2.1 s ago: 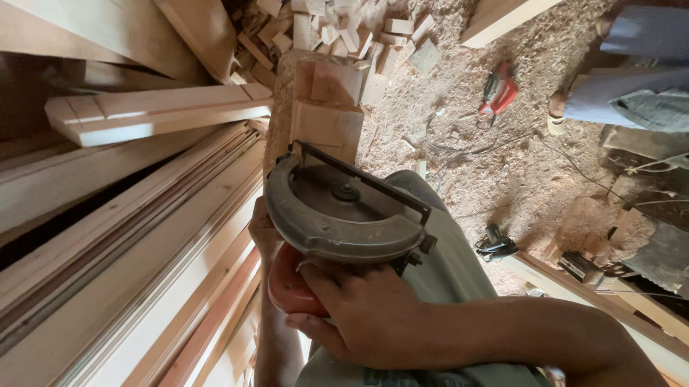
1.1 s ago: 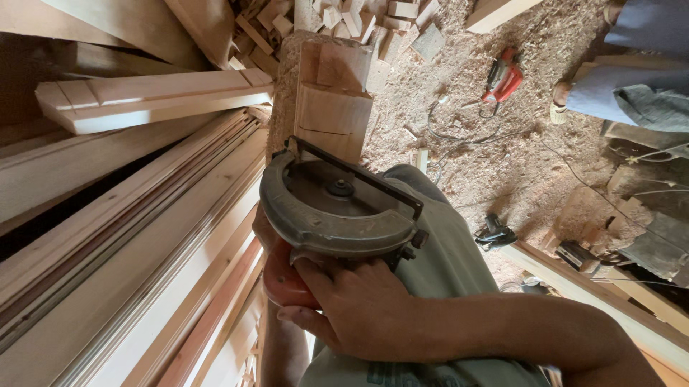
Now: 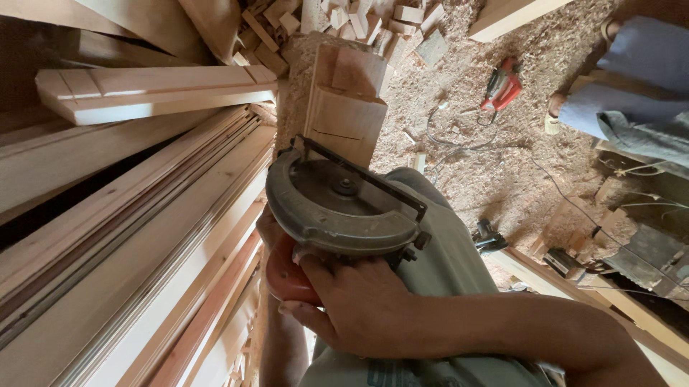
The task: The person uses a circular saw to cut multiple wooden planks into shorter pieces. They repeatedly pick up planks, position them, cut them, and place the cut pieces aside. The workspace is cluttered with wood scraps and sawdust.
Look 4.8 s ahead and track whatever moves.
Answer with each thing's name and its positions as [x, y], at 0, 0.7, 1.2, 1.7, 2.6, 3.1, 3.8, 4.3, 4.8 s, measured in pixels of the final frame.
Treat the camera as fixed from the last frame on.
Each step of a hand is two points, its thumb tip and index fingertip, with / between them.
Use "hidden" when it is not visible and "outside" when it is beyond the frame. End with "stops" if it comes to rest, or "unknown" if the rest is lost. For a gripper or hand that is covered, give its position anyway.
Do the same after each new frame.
circular saw with red handle: [334, 224] [333, 217] [335, 208] [333, 215] [494, 199] [495, 187] [456, 176] [419, 138] [407, 143]
long grooved wooden plank: [344, 127] [352, 125] [344, 110] [330, 114] [266, 234] [279, 231] [322, 226] [334, 232] [337, 246]
left hand: [297, 195]/[296, 183] [304, 221]/[304, 210] [300, 223]/[301, 214] [294, 224]/[296, 214] [282, 299]/[236, 276] [305, 258]/[254, 238] [297, 120]/[289, 107] [361, 91]/[321, 52] [356, 94]/[319, 44]
right hand: [295, 311]/[309, 264] [295, 304]/[310, 261] [290, 296]/[307, 251] [300, 307]/[304, 257] [477, 240]/[489, 209] [480, 228]/[491, 212] [456, 215]/[462, 199] [424, 189]/[428, 165] [415, 197]/[419, 179]

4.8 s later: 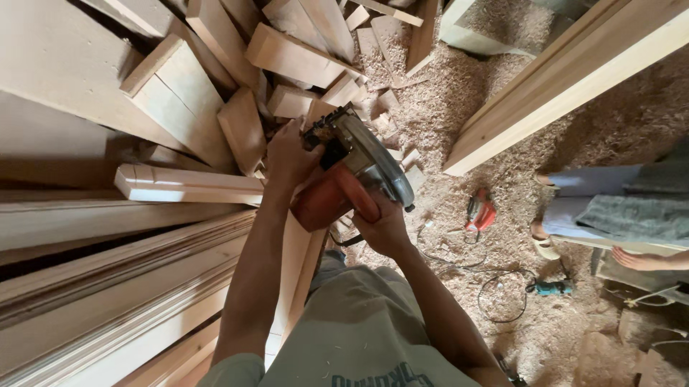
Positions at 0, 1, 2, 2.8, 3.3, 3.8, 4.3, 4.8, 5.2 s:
circular saw with red handle: [350, 174] [351, 166] [375, 173] [349, 148] [338, 144] [334, 145] [333, 143] [317, 152] [303, 161]
long grooved wooden plank: [298, 258] [309, 278] [297, 249] [234, 266] [239, 270] [240, 271] [246, 274] [262, 289] [247, 296]
left hand: [321, 146]/[301, 117] [306, 152]/[292, 134] [280, 232]/[273, 216] [315, 139]/[272, 137] [310, 140]/[276, 138] [303, 136]/[278, 133] [301, 130]/[270, 128] [286, 131]/[269, 143] [279, 233]/[258, 238]
right hand: [356, 214]/[359, 202] [346, 211]/[348, 186] [393, 212]/[393, 190] [377, 170]/[368, 155] [367, 161]/[351, 145] [361, 162]/[341, 143] [359, 158]/[347, 145] [346, 164]/[330, 150] [320, 170]/[303, 158]

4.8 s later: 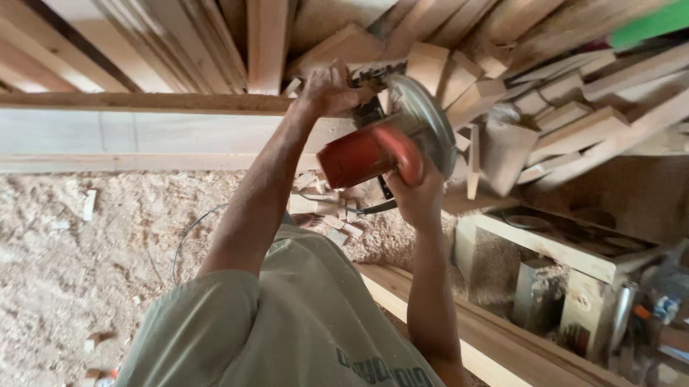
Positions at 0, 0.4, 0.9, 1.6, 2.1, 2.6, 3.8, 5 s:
circular saw with red handle: [390, 135] [376, 123] [368, 112] [313, 214] [92, 262] outside outside [9, 210]
long grooved wooden plank: [151, 138] [130, 122] [90, 113] [77, 169] [35, 182] [164, 200] [145, 181] [162, 184]
left hand: [376, 91]/[343, 75] [247, 129]/[224, 104] [152, 124]/[143, 100] outside outside outside [12, 193]/[28, 180] [10, 190]/[24, 179]
right hand: [391, 171]/[399, 148] [374, 146]/[380, 123] [364, 150]/[373, 133] [288, 255]/[320, 233] [34, 324]/[101, 271] outside outside outside

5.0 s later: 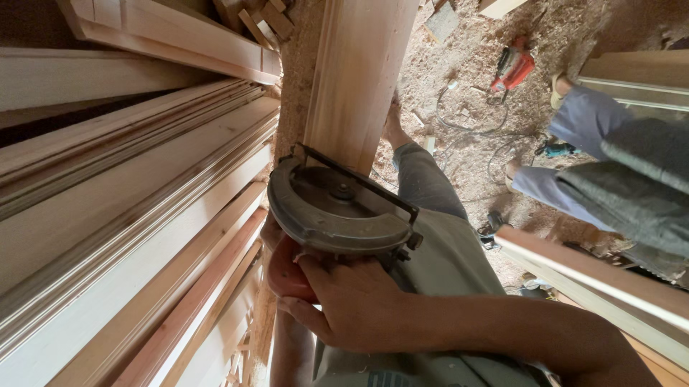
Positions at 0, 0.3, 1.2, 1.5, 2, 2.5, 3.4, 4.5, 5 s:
circular saw with red handle: [332, 224] [328, 214] [332, 223] [327, 233] [326, 230] [328, 229] [325, 224] [334, 228] [449, 178]
long grooved wooden plank: [350, 113] [350, 103] [336, 106] [332, 110] [333, 109] [335, 110] [342, 112] [329, 116] [294, 170]
left hand: [313, 212]/[307, 201] [314, 220]/[307, 209] [287, 191]/[291, 175] [285, 191]/[294, 172] [289, 188]/[296, 172] [289, 189]/[293, 174] [304, 196]/[304, 185] [287, 218]/[280, 195] [291, 200]/[264, 187]
right hand: [291, 308]/[310, 277] [287, 297]/[307, 264] [296, 310]/[304, 263] [287, 318]/[296, 268] [294, 314]/[300, 272] [294, 313]/[303, 267] [288, 305]/[304, 273] [306, 321]/[307, 282] [447, 228]/[438, 186]

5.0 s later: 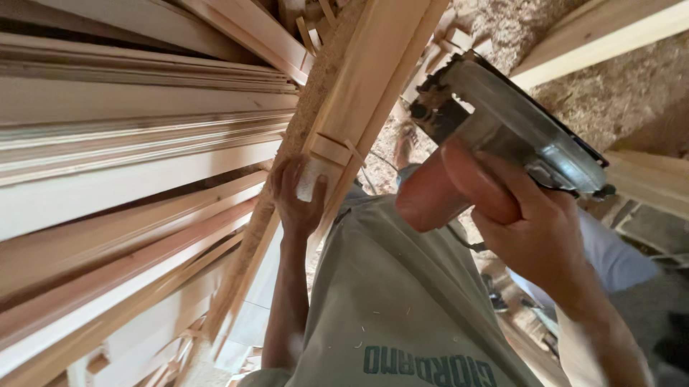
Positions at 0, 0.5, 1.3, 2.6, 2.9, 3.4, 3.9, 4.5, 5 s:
circular saw with red handle: [490, 151] [486, 157] [491, 133] [477, 136] [468, 133] [467, 133] [465, 128] [464, 127] [449, 153]
long grooved wooden plank: [334, 151] [268, 148] [230, 135] [74, 293] [154, 254] [224, 228] [267, 193] [284, 179] [246, 238]
left hand: [323, 177]/[303, 158] [325, 170]/[310, 150] [268, 146]/[224, 73] [113, 305]/[86, 307] [117, 294]/[94, 287] [188, 248]/[191, 217] [243, 211]/[263, 212] [359, 156]/[317, 94] [286, 210]/[274, 171]
right hand: [477, 199]/[481, 154] [459, 194]/[451, 150] [468, 169]/[458, 124] [453, 163]/[449, 122] [446, 160]/[445, 120] [448, 160]/[449, 118] [451, 156]/[447, 109] [448, 146]/[447, 112] [444, 182]/[437, 139]

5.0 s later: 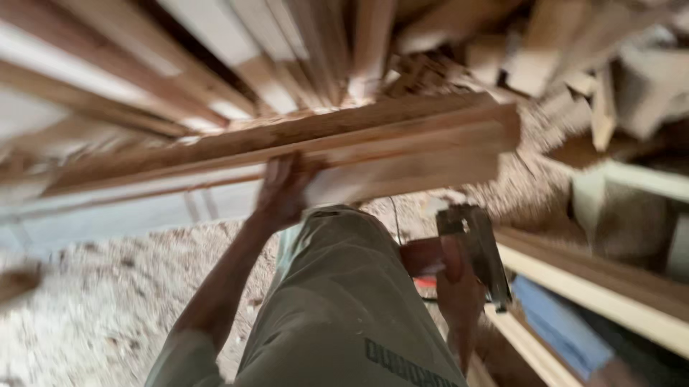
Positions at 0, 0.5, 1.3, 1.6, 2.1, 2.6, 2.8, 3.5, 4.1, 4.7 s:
circular saw with red handle: [461, 256] [478, 258] [358, 205] [359, 199] [359, 192] [358, 192] [354, 191] [358, 182] [363, 175] [363, 176]
long grooved wooden plank: [253, 196] [276, 170] [386, 171] [386, 163] [394, 160] [391, 159] [394, 156] [391, 151] [383, 143] [379, 141]
left hand: [301, 199]/[324, 165] [279, 197]/[292, 146] [309, 177]/[311, 162] [314, 175]/[312, 165] [328, 169]/[330, 154] [322, 160]/[325, 152] [328, 164]/[332, 150] [319, 168]/[321, 161] [312, 152]/[313, 147] [310, 141]/[312, 140]
right hand: [443, 272]/[459, 240] [452, 281]/[483, 257] [291, 234]/[325, 196] [302, 202]/[314, 205] [303, 196]/[317, 197] [300, 196]/[319, 192] [297, 198]/[315, 195] [305, 190]/[319, 188] [309, 187]/[325, 178] [312, 190]/[328, 178]

